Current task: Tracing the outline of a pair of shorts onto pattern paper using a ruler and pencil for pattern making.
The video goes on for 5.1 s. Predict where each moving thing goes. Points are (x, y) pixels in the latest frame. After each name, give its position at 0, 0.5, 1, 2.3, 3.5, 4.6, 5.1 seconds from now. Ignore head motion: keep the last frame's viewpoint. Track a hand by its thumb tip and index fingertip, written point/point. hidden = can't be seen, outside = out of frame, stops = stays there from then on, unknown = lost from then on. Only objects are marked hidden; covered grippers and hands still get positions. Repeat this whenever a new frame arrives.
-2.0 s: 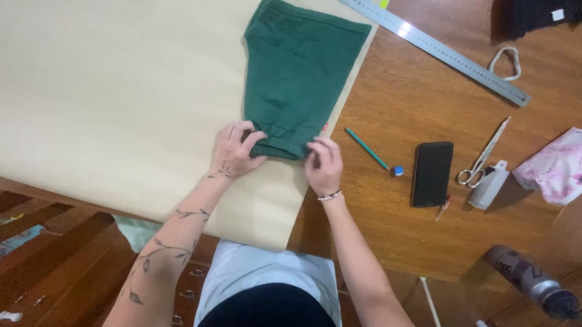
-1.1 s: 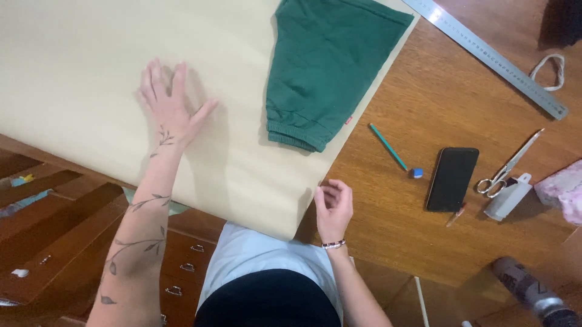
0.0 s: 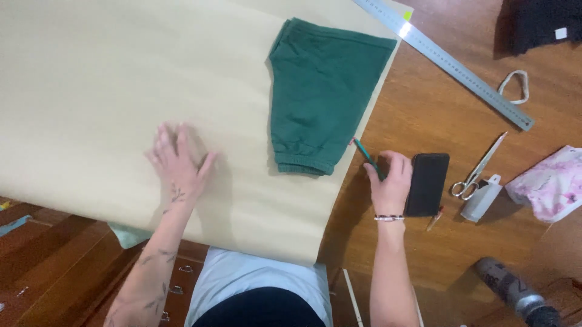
green shorts: (322, 94) (322, 94) (322, 94) (322, 94) (285, 170) (283, 155) (279, 156)
large beige pattern paper sheet: (186, 114) (183, 104) (132, 97) (213, 107) (227, 143) stops
long metal ruler: (432, 50) (432, 50) (407, 42) (372, 166) (338, 157) (354, 159) (354, 159)
teal pencil: (369, 158) (448, 91) (448, 48) (416, 188) (363, 168) (341, 199) (334, 176)
left hand: (214, 151)/(182, 124) (224, 182)/(165, 157) (177, 159)/(122, 113) (161, 124)/(178, 54) (223, 172)/(210, 157) (232, 176)/(217, 163) (224, 182)/(198, 158)
right hand: (367, 163)/(381, 154) (432, 101)/(441, 88) (437, 65)/(453, 54) (401, 182)/(413, 178) (350, 154)/(357, 153) (324, 192)/(333, 189) (319, 185)/(331, 176)

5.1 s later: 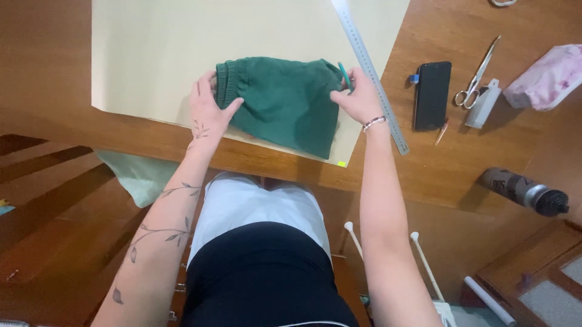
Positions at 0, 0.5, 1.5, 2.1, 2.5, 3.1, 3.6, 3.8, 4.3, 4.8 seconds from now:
green shorts: (282, 104) (281, 105) (283, 101) (280, 100) (280, 100) (277, 98) (278, 96) (273, 90) (285, 97) (283, 99)
teal pencil: (346, 79) (324, 69) (341, 122) (334, 133) (340, 122) (332, 62) (346, 58) (307, 81) (343, 95) (347, 136)
left hand: (240, 101)/(214, 74) (237, 89)/(216, 78) (240, 83)/(220, 74) (232, 81)/(221, 73) (233, 82)/(218, 72) (231, 94)/(216, 91) (237, 86)/(215, 60) (289, 100)/(294, 93) (292, 100)/(275, 55) (232, 98)/(209, 84)
right hand: (332, 95)/(342, 85) (309, 78)/(323, 73) (317, 134)/(330, 133) (316, 137)/(324, 132) (324, 121)/(338, 118) (326, 72)/(334, 65) (341, 66)/(344, 60) (311, 87)/(309, 74) (316, 90)/(333, 66) (323, 134)/(331, 132)

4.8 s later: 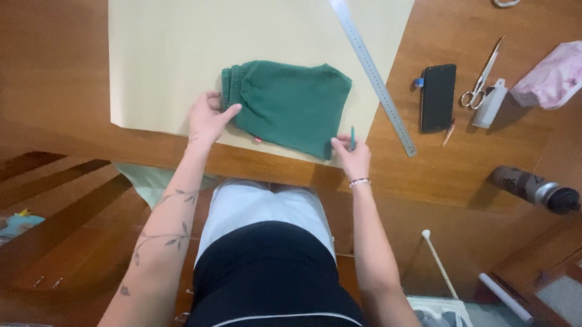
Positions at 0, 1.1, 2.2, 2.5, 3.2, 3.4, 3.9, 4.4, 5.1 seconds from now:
teal pencil: (353, 141) (344, 140) (343, 156) (342, 155) (360, 157) (367, 155) (380, 143) (382, 147) (382, 147)
left hand: (240, 109)/(218, 96) (249, 110)/(233, 111) (336, 84)/(338, 83) (339, 76)/(342, 78) (342, 129)/(350, 96) (340, 132)/(346, 95) (247, 87)/(234, 67) (251, 95)/(233, 89) (247, 88)/(232, 86)
right hand: (330, 140)/(337, 138) (324, 140)/(336, 137) (327, 153)/(332, 153) (328, 153)/(332, 156) (354, 151)/(354, 154) (365, 153)/(365, 149) (374, 145)/(383, 146) (327, 127)/(339, 111) (375, 140)/(378, 130)

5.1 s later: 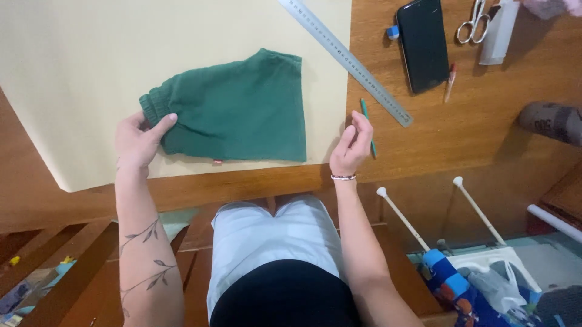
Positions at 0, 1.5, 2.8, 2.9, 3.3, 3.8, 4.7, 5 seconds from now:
long metal ruler: (338, 53) (338, 53) (422, 150) (423, 148) (420, 140) stops
left hand: (182, 114)/(167, 114) (281, 127)/(286, 122) (278, 137)/(284, 116) (275, 138)/(284, 116) stops
right hand: (353, 127)/(355, 113) (324, 49)/(338, 29) (425, 149)/(445, 154) (426, 146)/(447, 152) (424, 138)/(443, 141) (421, 136)/(441, 140) stops

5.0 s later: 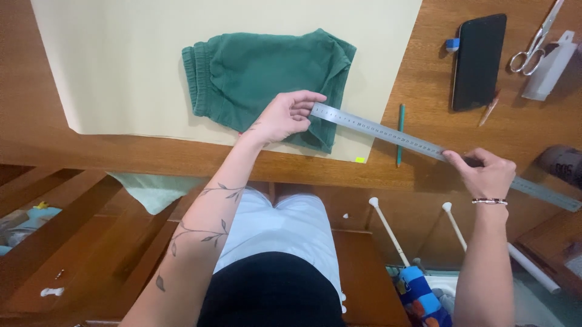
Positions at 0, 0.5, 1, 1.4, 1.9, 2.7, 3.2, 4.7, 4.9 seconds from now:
green shorts: (270, 81) (274, 87) (274, 87) (276, 86) (275, 81) (271, 84) (286, 84) (274, 84) (274, 84)
long metal ruler: (444, 154) (456, 129) (424, 83) (414, 94) (411, 82) stops
left hand: (306, 123)/(325, 100) (327, 132)/(320, 75) (217, 76)/(198, 52) (227, 82)/(206, 78) (218, 71)/(208, 66) (218, 80)/(206, 74) (319, 64)/(318, 49) (340, 72)/(352, 58) (341, 72)/(353, 59)
right hand: (445, 152)/(462, 160) (476, 155)/(468, 176) (413, 105)/(432, 93) (402, 100)/(423, 88) (388, 121)/(386, 118) (366, 151)/(364, 150) (297, 163)/(292, 153) (276, 135)/(288, 110) (277, 135)/(288, 111)

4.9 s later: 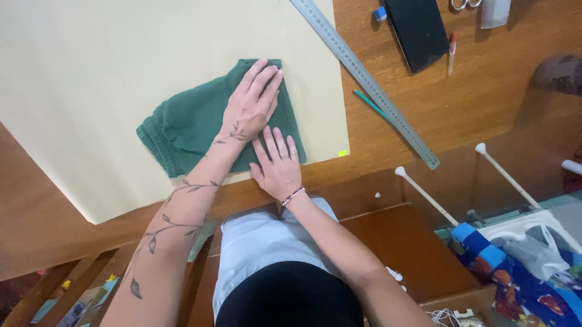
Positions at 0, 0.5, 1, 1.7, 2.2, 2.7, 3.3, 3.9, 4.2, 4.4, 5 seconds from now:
left hand: (278, 88)/(282, 72) (269, 88)/(280, 73) (267, 136)/(269, 113) (166, 163)/(142, 155) (166, 170)/(154, 162) (169, 169)/(158, 162) (151, 172)/(142, 168) (143, 178)/(130, 175) (140, 176)/(134, 168) (142, 179)/(139, 172) (158, 170)/(155, 164)
right hand: (251, 164)/(252, 138) (258, 175)/(252, 162) (365, 137)/(362, 133) (310, 137)/(310, 134) (281, 122)/(280, 121) (311, 123)/(308, 122) (257, 136)/(251, 115) (240, 110)/(236, 82) (215, 127)/(213, 84) stops

